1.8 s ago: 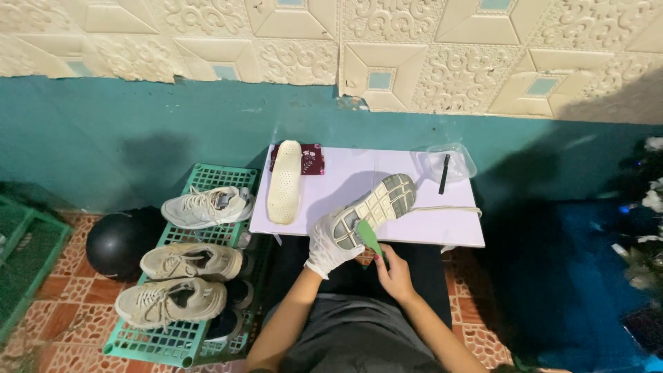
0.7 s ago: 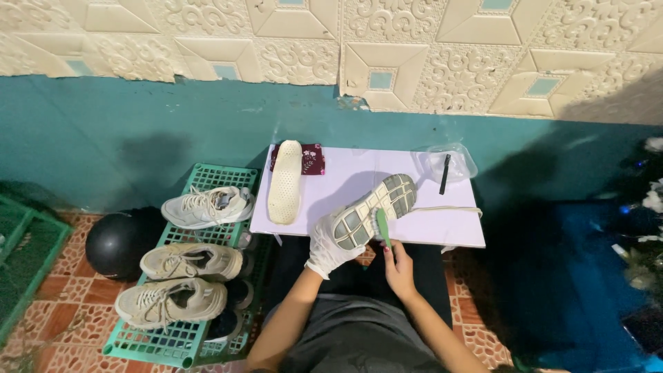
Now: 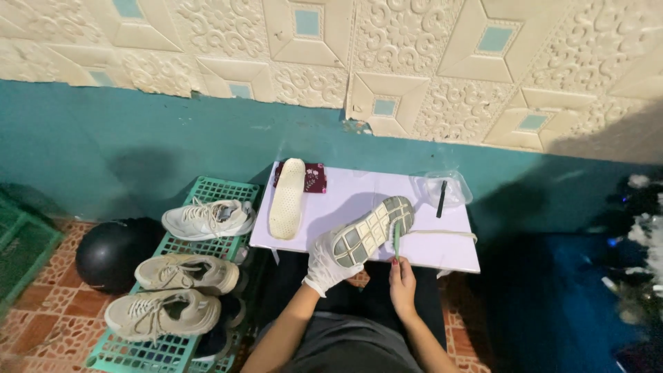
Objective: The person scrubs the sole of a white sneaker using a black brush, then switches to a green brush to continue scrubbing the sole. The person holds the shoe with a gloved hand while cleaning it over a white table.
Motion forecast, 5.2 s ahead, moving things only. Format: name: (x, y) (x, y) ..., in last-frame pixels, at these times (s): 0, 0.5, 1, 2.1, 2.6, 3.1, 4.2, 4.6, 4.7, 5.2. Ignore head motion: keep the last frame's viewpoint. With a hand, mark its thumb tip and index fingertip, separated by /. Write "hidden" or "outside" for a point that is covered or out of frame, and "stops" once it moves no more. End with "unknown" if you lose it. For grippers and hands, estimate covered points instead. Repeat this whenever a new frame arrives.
white sneaker with gray tread: (373, 229) (372, 228) (374, 227) (375, 226) (382, 211) (375, 233) (371, 240) stops
green scrub brush: (397, 237) (382, 243) (385, 239) (383, 240) (393, 229) (392, 248) (377, 262) (373, 265) (365, 274) (377, 263)
left hand: (364, 259)/(357, 233) (365, 255)/(360, 231) (365, 257)/(358, 230) (367, 255)/(361, 228) (375, 245)/(359, 211) (370, 268)/(358, 234) (367, 280)/(353, 241) (367, 278)/(355, 244) stops
right hand: (395, 262)/(389, 261) (386, 266)/(384, 258) (387, 264)/(385, 257) (385, 265)/(381, 258) (392, 251)/(388, 248) (390, 271)/(386, 266) (379, 283)/(376, 277) (377, 286)/(375, 280) (373, 290)/(372, 283) (378, 285)/(376, 279)

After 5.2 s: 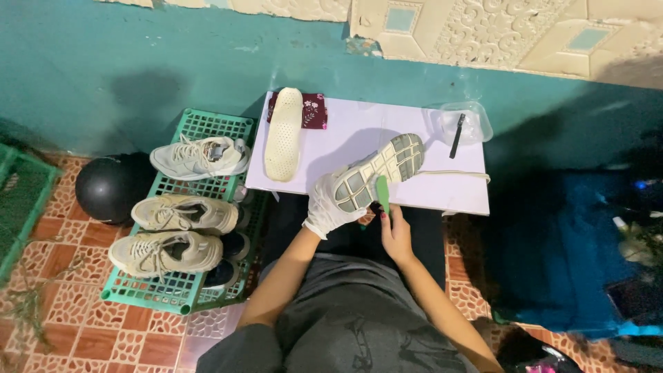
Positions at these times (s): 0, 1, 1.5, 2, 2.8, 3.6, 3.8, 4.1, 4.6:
green scrub brush: (382, 193) (372, 204) (383, 194) (384, 194) (371, 200) (366, 204) (379, 197) (379, 195) (364, 206)
right hand: (383, 215)/(381, 208) (376, 221)/(374, 215) (383, 213)/(378, 210) (384, 214)/(379, 212) (375, 217)/(374, 211) (373, 219)/(371, 213) (379, 217)/(377, 210) (379, 216)/(376, 210) (370, 221)/(368, 214)

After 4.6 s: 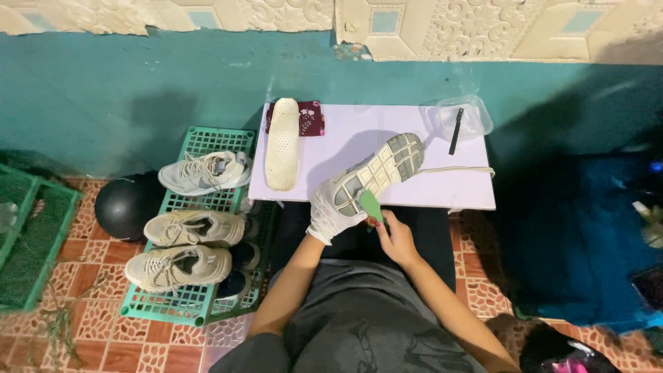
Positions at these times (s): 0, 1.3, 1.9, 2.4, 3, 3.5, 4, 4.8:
green scrub brush: (371, 206) (379, 195) (383, 194) (376, 202) (381, 198) (384, 197) (394, 189) (386, 199)
right hand: (378, 221)/(375, 213) (384, 213)/(380, 214) (387, 215)/(383, 212) (383, 216)/(379, 214) (385, 216)/(381, 214) (386, 212)/(381, 214) (393, 209)/(388, 208) (385, 216)/(382, 213)

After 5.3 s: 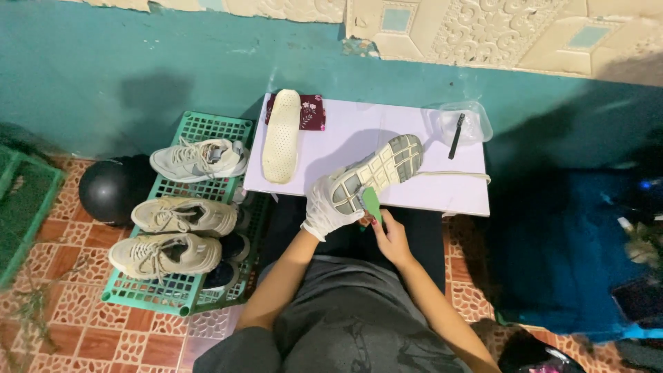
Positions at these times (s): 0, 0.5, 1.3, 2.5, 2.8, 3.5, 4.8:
green scrub brush: (372, 204) (382, 199) (369, 208) (392, 196) (405, 187) (405, 190) (407, 193)
right hand: (375, 219)/(371, 217) (380, 218)/(375, 217) (374, 222)/(372, 222) (393, 214)/(383, 217) (404, 208)/(392, 212) (399, 206)/(389, 211) (392, 211)/(386, 212)

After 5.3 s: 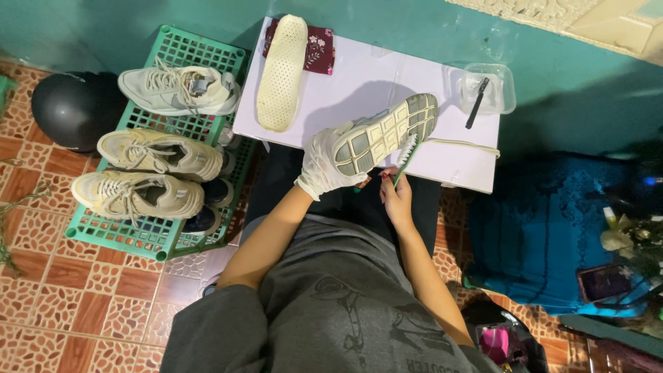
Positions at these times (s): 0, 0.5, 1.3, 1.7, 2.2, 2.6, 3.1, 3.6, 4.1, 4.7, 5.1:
green scrub brush: (406, 159) (406, 154) (396, 160) (393, 163) (373, 178) (375, 176) (376, 174) (387, 164) (373, 170) (388, 163) (374, 172)
right hand: (385, 175)/(382, 175) (387, 172)/(382, 172) (384, 177)/(377, 180) (381, 178)/(377, 181) (363, 190)/(365, 196) (372, 187)/(368, 189) (377, 186)/(368, 191) (385, 179)/(374, 184) (377, 180)/(369, 187) (383, 180)/(373, 186) (374, 185)/(366, 191)

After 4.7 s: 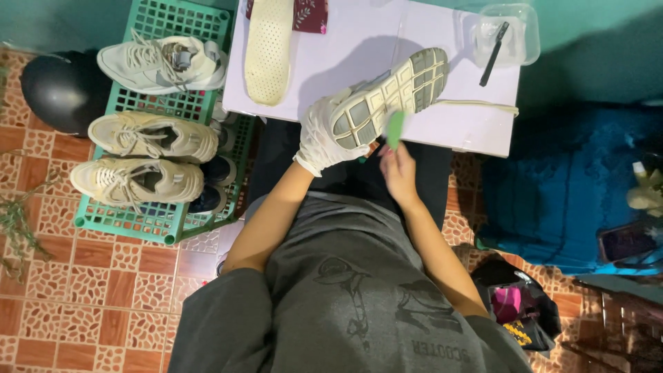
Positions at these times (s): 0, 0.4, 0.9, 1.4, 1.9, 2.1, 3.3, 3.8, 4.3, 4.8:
green scrub brush: (395, 130) (380, 141) (384, 138) (385, 138) (390, 136) (391, 137) (380, 139) (383, 137) (389, 133) (377, 143)
right hand: (390, 150)/(379, 156) (380, 155)/(372, 162) (383, 155)/(378, 157) (381, 154)/(375, 159) (381, 152)/(377, 159) (380, 152)/(375, 159) (370, 155)/(370, 161) (371, 154)/(372, 160) (376, 151)/(374, 155) (368, 156)/(369, 161)

